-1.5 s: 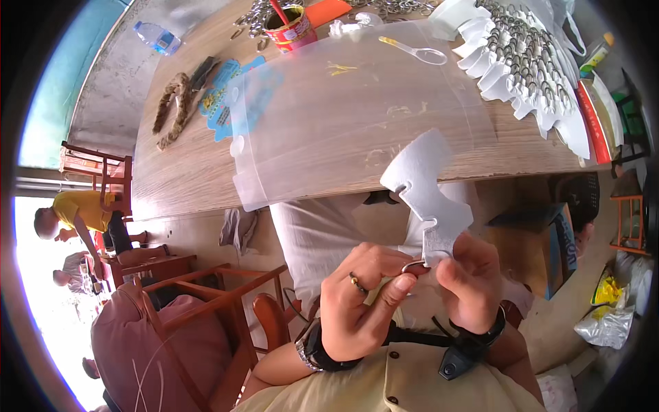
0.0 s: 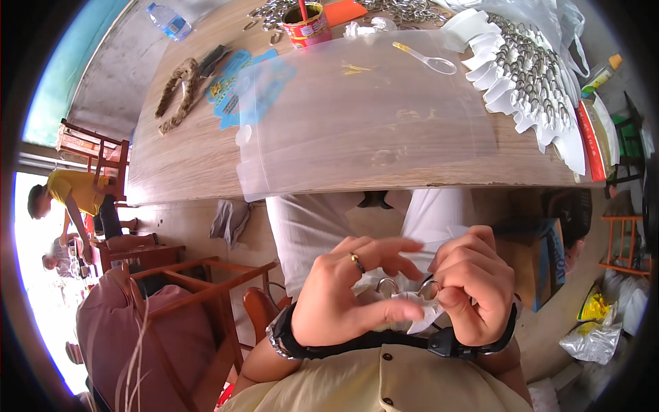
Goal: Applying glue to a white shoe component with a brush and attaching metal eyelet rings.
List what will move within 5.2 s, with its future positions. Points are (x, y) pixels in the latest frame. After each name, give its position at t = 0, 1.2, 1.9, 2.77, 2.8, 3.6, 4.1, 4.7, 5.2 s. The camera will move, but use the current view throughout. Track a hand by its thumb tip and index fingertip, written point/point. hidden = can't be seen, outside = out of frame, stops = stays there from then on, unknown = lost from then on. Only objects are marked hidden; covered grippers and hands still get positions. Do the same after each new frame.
white shoe component with metal rings: (417, 301) (423, 307) (395, 159) (372, 138) (368, 139) stops
red-handled glue brush: (303, 9) (303, 9) (303, 9) (303, 9) (303, 9) outside outside outside outside
left hand: (427, 317)/(412, 274) (414, 313)/(409, 306) (342, 174)/(343, 139) (391, 192)/(398, 167) (393, 191)/(398, 167) (410, 186)/(406, 163) stops
right hand: (427, 293)/(439, 290) (433, 306)/(431, 292) (426, 164)/(418, 132) (434, 80)/(431, 80) (427, 73)/(426, 74) outside/(325, 1) outside outside outside

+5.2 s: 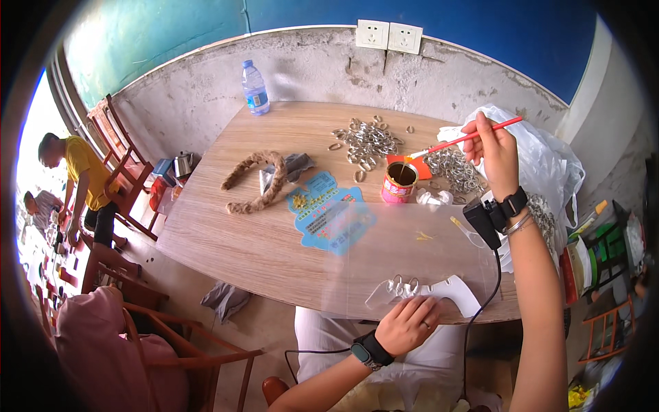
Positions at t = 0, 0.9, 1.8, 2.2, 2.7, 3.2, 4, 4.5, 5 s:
red-handled glue brush: (463, 138) (461, 189) (528, 279) (486, 309) (465, 314) (456, 318) stops
left hand: (434, 319)/(441, 302) (434, 319)/(441, 303) (430, 320)/(436, 309) (425, 323)/(433, 313) (428, 332)/(431, 317) stops
right hand: (479, 115)/(464, 134) (457, 184)/(453, 189) (561, 274)/(539, 277) (507, 308)/(493, 309) (464, 323)/(465, 316) (447, 332)/(454, 320) (447, 333)/(459, 314) (447, 335)/(468, 312) (453, 332)/(461, 321)

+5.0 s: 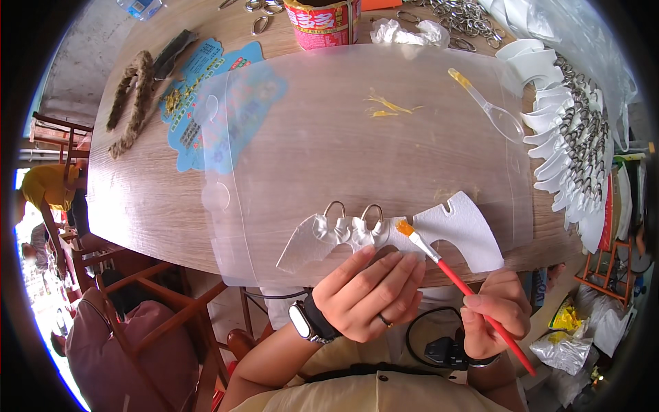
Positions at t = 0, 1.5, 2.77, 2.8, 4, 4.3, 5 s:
red-handled glue brush: (466, 291) (474, 292) (468, 303) (471, 304) (455, 332) (461, 321) (390, 268)
left hand: (409, 289)/(417, 271) (408, 287)/(418, 269) (408, 296)/(418, 282) (407, 299)/(417, 286) (446, 389)/(476, 389) (436, 394)/(453, 389) (388, 391)/(373, 383)
right hand: (452, 305)/(468, 300) (466, 332)/(488, 284) (452, 337)/(484, 316) (453, 337)/(485, 316) (446, 354)/(458, 349) (500, 305)/(497, 306) (422, 52)/(417, 37)

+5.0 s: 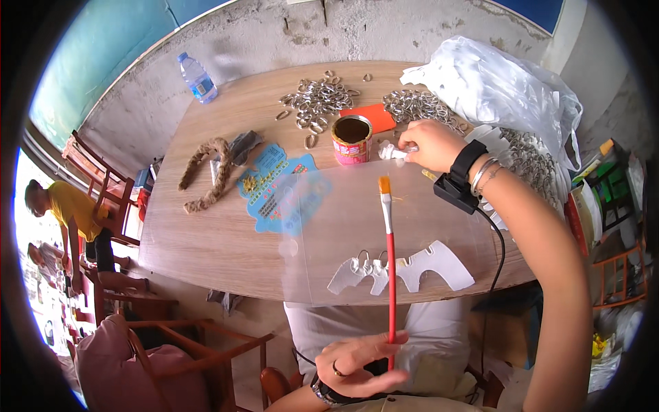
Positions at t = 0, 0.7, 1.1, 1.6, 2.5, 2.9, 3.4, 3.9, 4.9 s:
red-handled glue brush: (391, 273) (411, 257) (423, 281) (435, 285) (477, 331) (447, 320) (425, 311) (398, 310) (498, 297)
crumpled white tissue: (396, 151) (472, 253) (444, 285) (451, 296) (477, 346) (523, 302) (497, 212) (402, 118) (373, 126)
left hand: (401, 361)/(390, 347) (398, 333)/(390, 328) (400, 349)/(398, 336) (409, 353)/(413, 341) (423, 382)/(433, 372) (408, 380)/(422, 366) (386, 371)/(405, 361) (366, 367)/(391, 358) (408, 321)/(415, 299)
right hand: (408, 157)/(404, 147) (481, 260)/(488, 258) (447, 302)/(449, 261) (446, 315)/(450, 278) (489, 334)/(489, 337) (530, 302)/(538, 278) (505, 203)/(500, 195) (410, 93)/(401, 102) (509, 326)/(496, 288)

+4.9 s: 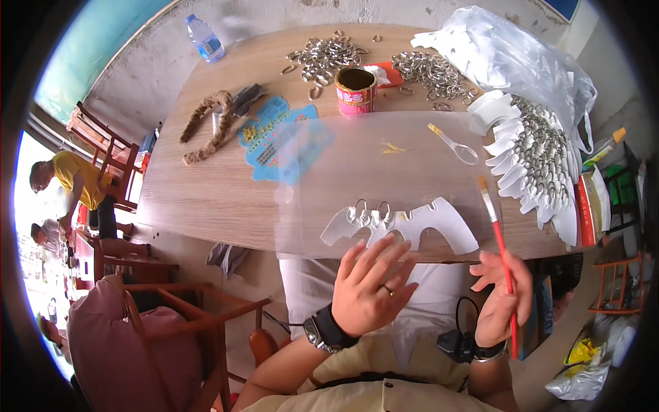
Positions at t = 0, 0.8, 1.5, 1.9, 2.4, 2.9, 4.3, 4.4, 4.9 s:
red-handled glue brush: (506, 263) (451, 257) (443, 262) (449, 267) (457, 260) (454, 249) (466, 253) stops
right hand: (516, 296)/(503, 253) (452, 273)/(459, 254) (439, 276)/(440, 259) (449, 280)/(447, 265) (456, 271)/(454, 256) (456, 264)/(455, 248) (469, 265)/(465, 252) (468, 265)/(463, 250) (473, 268)/(467, 251)

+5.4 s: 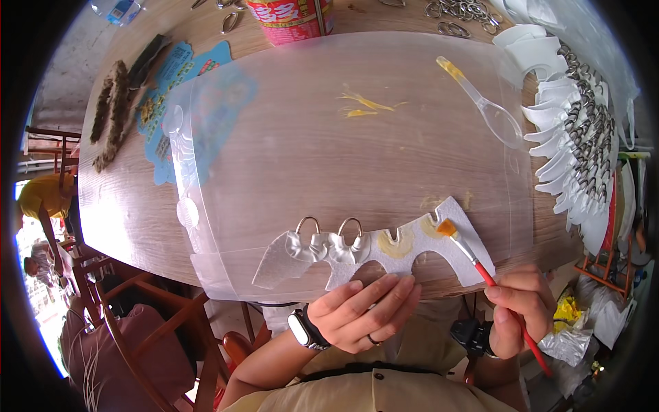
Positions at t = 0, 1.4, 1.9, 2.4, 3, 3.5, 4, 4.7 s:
red-handled glue brush: (498, 293) (505, 289) (486, 307) (484, 295) (504, 289) (475, 327) (454, 305) (467, 314)
right hand: (499, 310)/(496, 290) (504, 306)/(500, 284) (491, 329)/(483, 307) (481, 309)/(477, 296) (506, 305)/(503, 284) (492, 351)/(489, 328) (444, 338)/(455, 312) (467, 331)/(466, 311)

